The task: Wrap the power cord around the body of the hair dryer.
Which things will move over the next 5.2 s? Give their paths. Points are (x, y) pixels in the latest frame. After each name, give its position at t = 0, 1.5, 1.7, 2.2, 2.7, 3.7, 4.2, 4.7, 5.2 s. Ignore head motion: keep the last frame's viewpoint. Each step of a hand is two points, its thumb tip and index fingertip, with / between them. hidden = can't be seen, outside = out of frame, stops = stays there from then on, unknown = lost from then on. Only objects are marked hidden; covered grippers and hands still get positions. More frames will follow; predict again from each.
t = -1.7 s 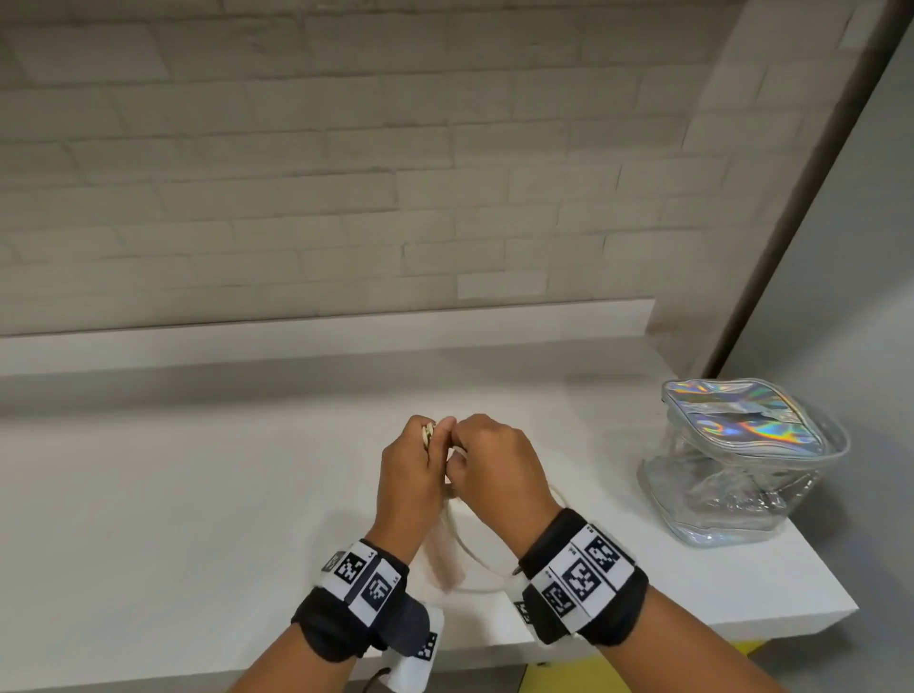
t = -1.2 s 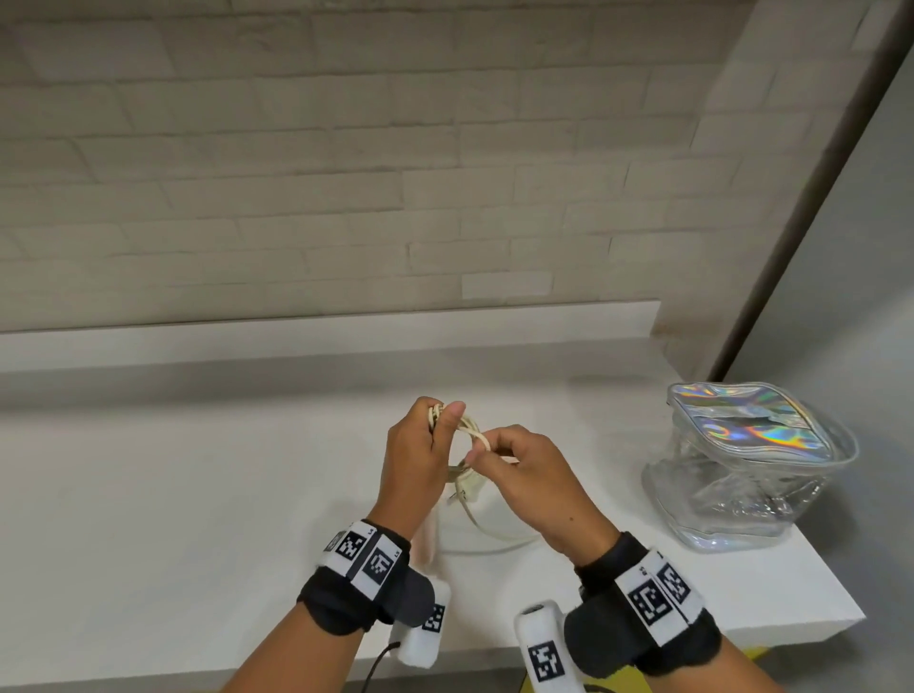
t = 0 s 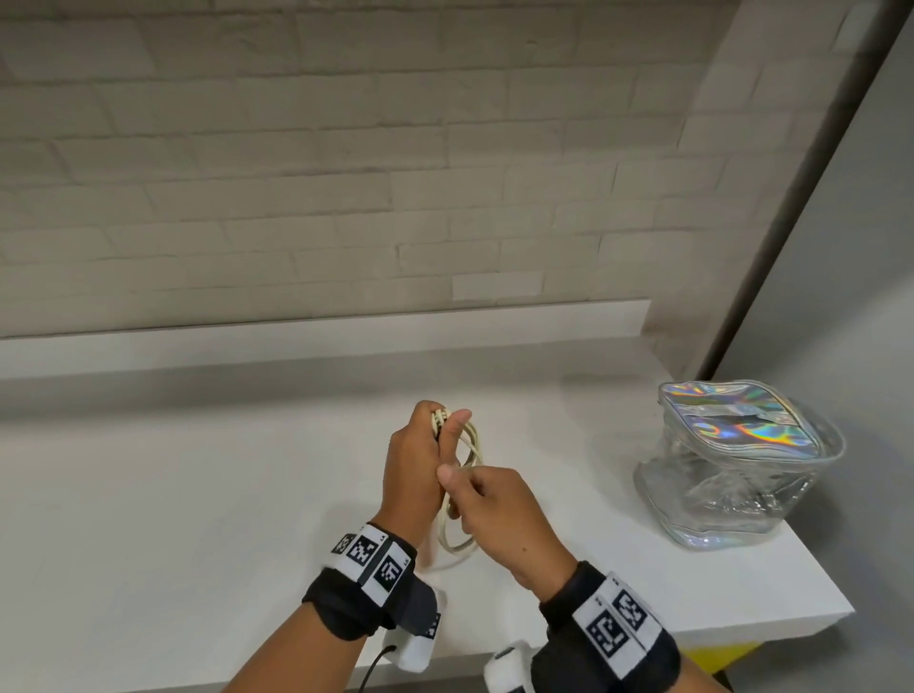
pink hair dryer with cream power cord: (436, 523) (423, 513) (414, 509) (433, 511) (453, 528) (448, 529) (442, 532) (436, 516) (400, 510)
left hand: (462, 408)/(449, 424) (431, 396)/(430, 408) (430, 396)/(434, 417) (447, 394)/(444, 414) (494, 433)/(476, 438) (464, 406)/(470, 429) (467, 411)/(468, 435) (444, 404)/(441, 420) (399, 390)/(403, 406)
right hand: (442, 466)/(457, 515) (488, 465)/(469, 485) (539, 458)/(527, 482) (488, 450)/(488, 466) (482, 366)/(474, 370) (479, 459)/(459, 466) (458, 466)/(465, 454) (487, 430)/(465, 471) (493, 472)/(492, 436)

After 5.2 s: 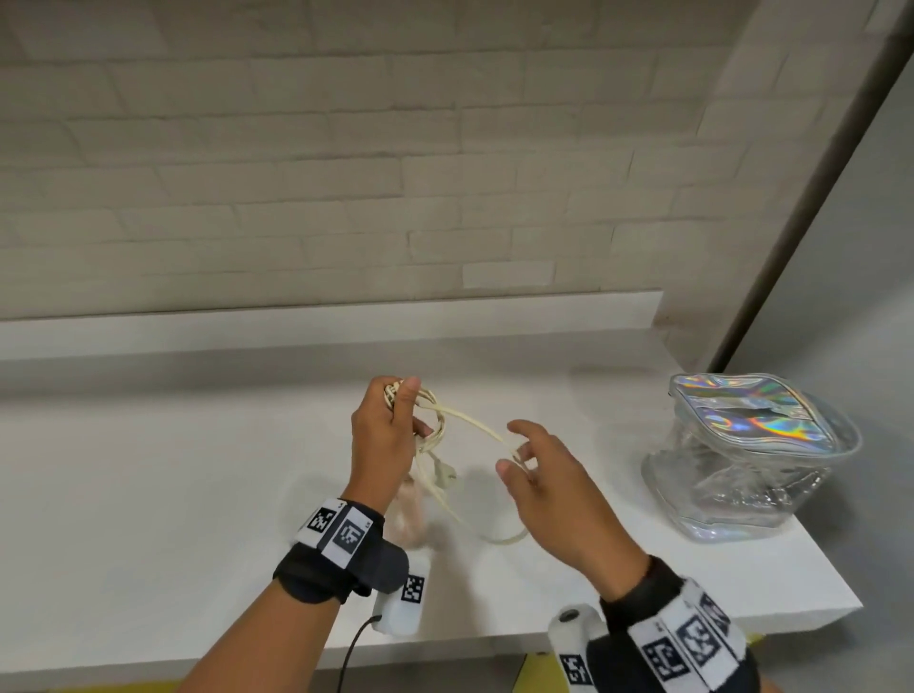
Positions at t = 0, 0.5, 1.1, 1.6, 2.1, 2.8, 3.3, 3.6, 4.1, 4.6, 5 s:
pink hair dryer with cream power cord: (410, 494) (432, 509) (436, 506) (420, 494) (442, 502) (432, 529) (451, 538) (430, 537) (447, 521) (454, 521) (460, 507)
left hand: (410, 376)/(413, 391) (435, 382)/(432, 393) (453, 394)/(445, 402) (432, 379)/(437, 389) (440, 378)/(444, 392) (467, 418)/(459, 432) (484, 437)/(466, 456) (459, 414)/(453, 438) (459, 408)/(461, 415) (467, 406)/(467, 442) (471, 402)/(472, 431)
right hand: (502, 458)/(502, 423) (438, 457)/(441, 486) (444, 443)/(441, 484) (502, 457)/(499, 485) (549, 470)/(542, 485) (507, 420)/(495, 408) (483, 421)/(468, 434) (462, 446)/(434, 435) (469, 463)/(453, 437) (473, 446)/(478, 408) (470, 451)/(468, 461)

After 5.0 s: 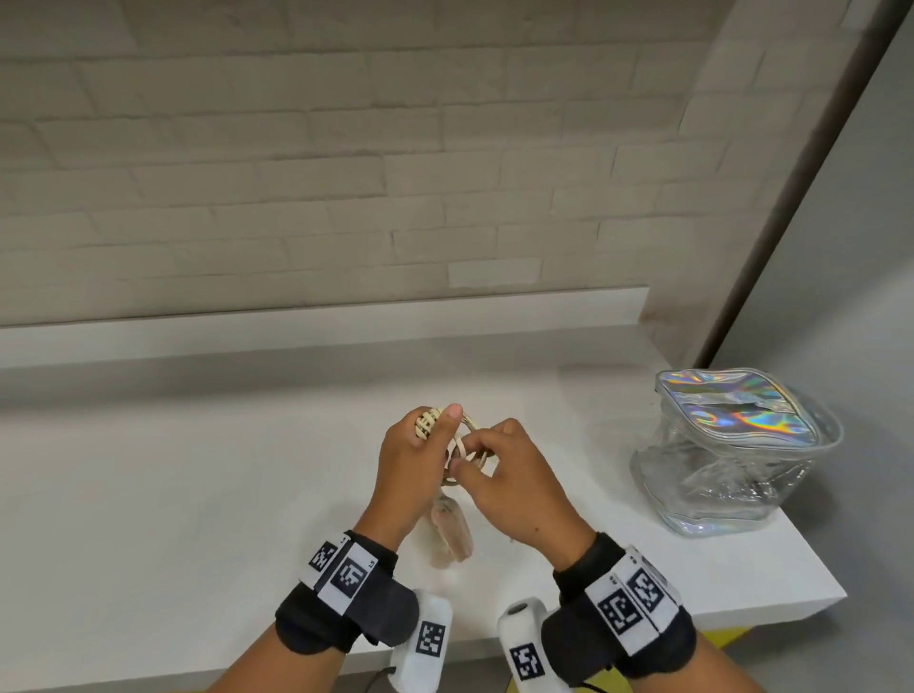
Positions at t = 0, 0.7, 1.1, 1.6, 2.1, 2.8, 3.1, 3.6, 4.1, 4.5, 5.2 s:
pink hair dryer with cream power cord: (446, 512) (396, 501) (443, 513) (436, 507) (431, 495) (445, 493) (439, 506) (432, 521) (433, 538) (431, 531) (439, 534)
left hand: (455, 404)/(457, 433) (391, 383)/(399, 408) (434, 399)/(437, 423) (427, 391)/(431, 415) (430, 388)/(427, 407) (436, 392)/(440, 405) (437, 392)/(440, 416) (444, 405)/(437, 417) (493, 456)/(464, 456) (452, 411)/(432, 427) (456, 421)/(433, 406)
right hand: (455, 455)/(453, 464) (524, 450)/(528, 423) (451, 458)/(462, 460) (436, 486)/(460, 517) (438, 520)/(456, 547) (507, 458)/(491, 477) (549, 475)/(537, 478) (499, 463)/(484, 463) (487, 385)/(472, 391) (448, 493)/(426, 497) (448, 475)/(440, 461)

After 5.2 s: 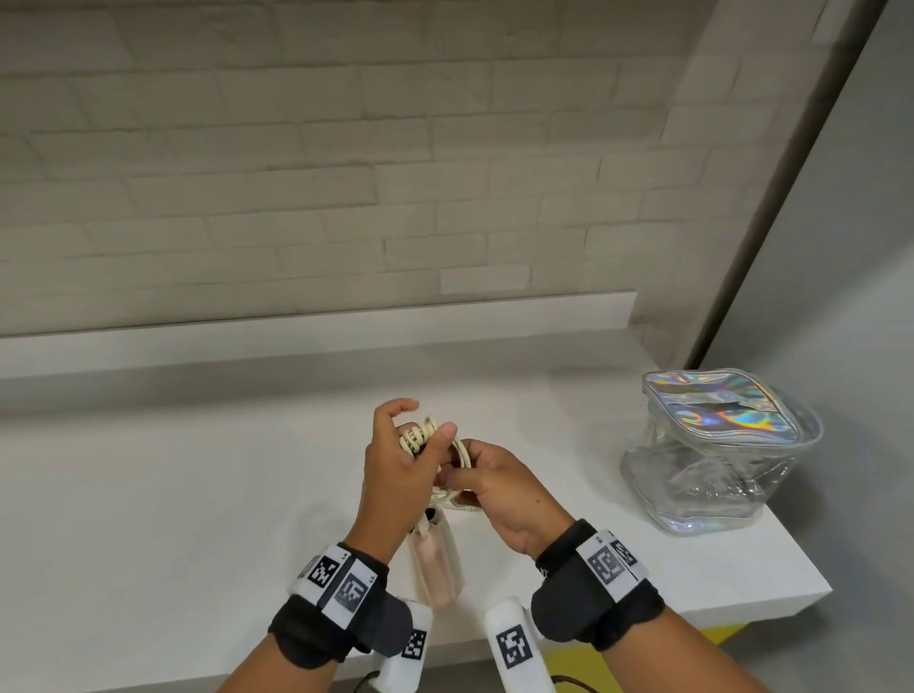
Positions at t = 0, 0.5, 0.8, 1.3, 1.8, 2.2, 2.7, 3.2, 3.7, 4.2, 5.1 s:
pink hair dryer with cream power cord: (430, 534) (426, 531) (434, 537) (418, 522) (407, 514) (412, 524) (399, 513) (420, 524) (445, 508) (435, 514) (422, 510)
left hand: (446, 422)/(423, 408) (442, 416)/(444, 441) (456, 424)/(454, 430) (424, 404)/(419, 426) (419, 402)/(415, 416) (437, 409)/(430, 423) (397, 401)/(394, 412) (444, 410)/(436, 420) (452, 411)/(445, 419) (437, 409)/(430, 420) (427, 409)/(410, 424)
right hand: (439, 476)/(431, 463) (455, 482)/(450, 440) (443, 483)/(452, 432) (459, 462)/(451, 488) (494, 481)/(479, 486) (467, 494)/(431, 470) (539, 388)/(524, 423) (447, 466)/(433, 463) (524, 416)/(505, 432) (525, 458)/(514, 466) (487, 440)/(477, 445)

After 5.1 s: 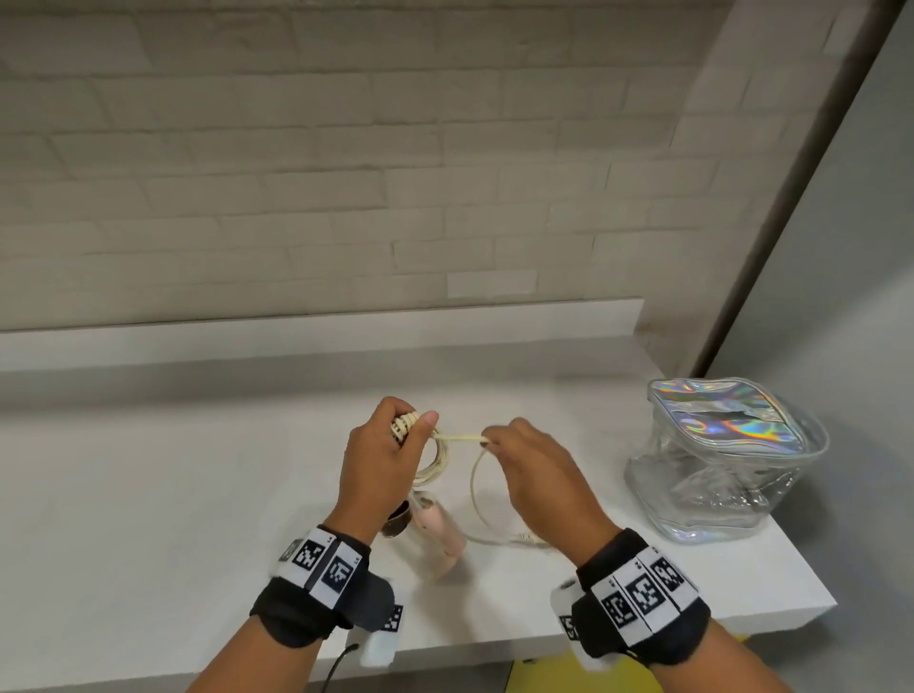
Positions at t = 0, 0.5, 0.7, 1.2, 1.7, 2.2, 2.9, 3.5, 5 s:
pink hair dryer with cream power cord: (426, 512) (447, 537) (445, 525) (469, 512) (449, 512) (451, 510) (430, 496) (438, 496) (457, 509)
left hand: (432, 411)/(415, 426) (484, 453)/(466, 467) (453, 422)/(437, 448) (470, 422)/(472, 430) (436, 405)/(436, 420) (447, 417)/(442, 430) (405, 399)/(409, 413) (418, 393)/(424, 403) (453, 424)/(448, 435)
right hand: (492, 444)/(481, 448) (467, 434)/(448, 434) (460, 467)/(437, 474) (459, 466)/(454, 459) (431, 471)/(442, 454) (466, 452)/(468, 469) (514, 524)/(521, 519) (523, 469)/(521, 458) (458, 445)/(440, 417)

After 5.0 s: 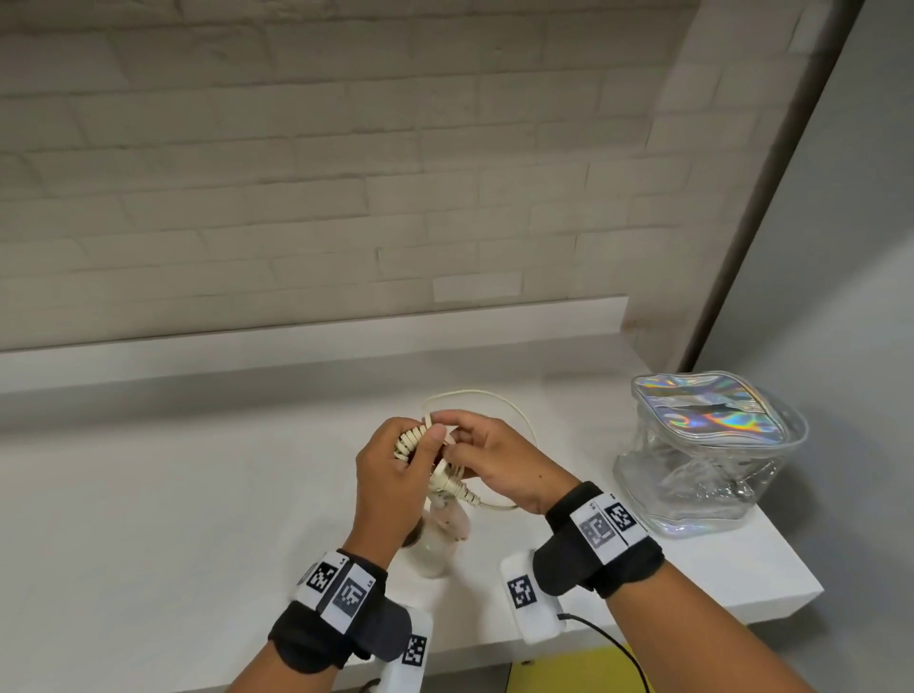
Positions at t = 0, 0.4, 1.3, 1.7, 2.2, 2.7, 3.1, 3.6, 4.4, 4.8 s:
pink hair dryer with cream power cord: (443, 512) (438, 513) (437, 512) (439, 503) (440, 507) (437, 514) (435, 512) (426, 497) stops
left hand: (436, 427)/(431, 439) (436, 428)/(431, 442) (436, 415)/(433, 429) (437, 412)/(431, 423) (427, 411)/(425, 426) (412, 403)/(420, 423) (422, 408)/(425, 426) (405, 407)/(405, 415) (402, 401)/(407, 410) (410, 406)/(410, 410)
right hand: (442, 448)/(423, 421) (436, 444)/(422, 435) (436, 439)/(426, 424) (440, 442)/(431, 394) (432, 429)/(432, 400) (442, 455)/(441, 403) (435, 438)/(447, 444) (447, 453)/(436, 459) (474, 492)/(471, 517) (492, 434)/(478, 428)

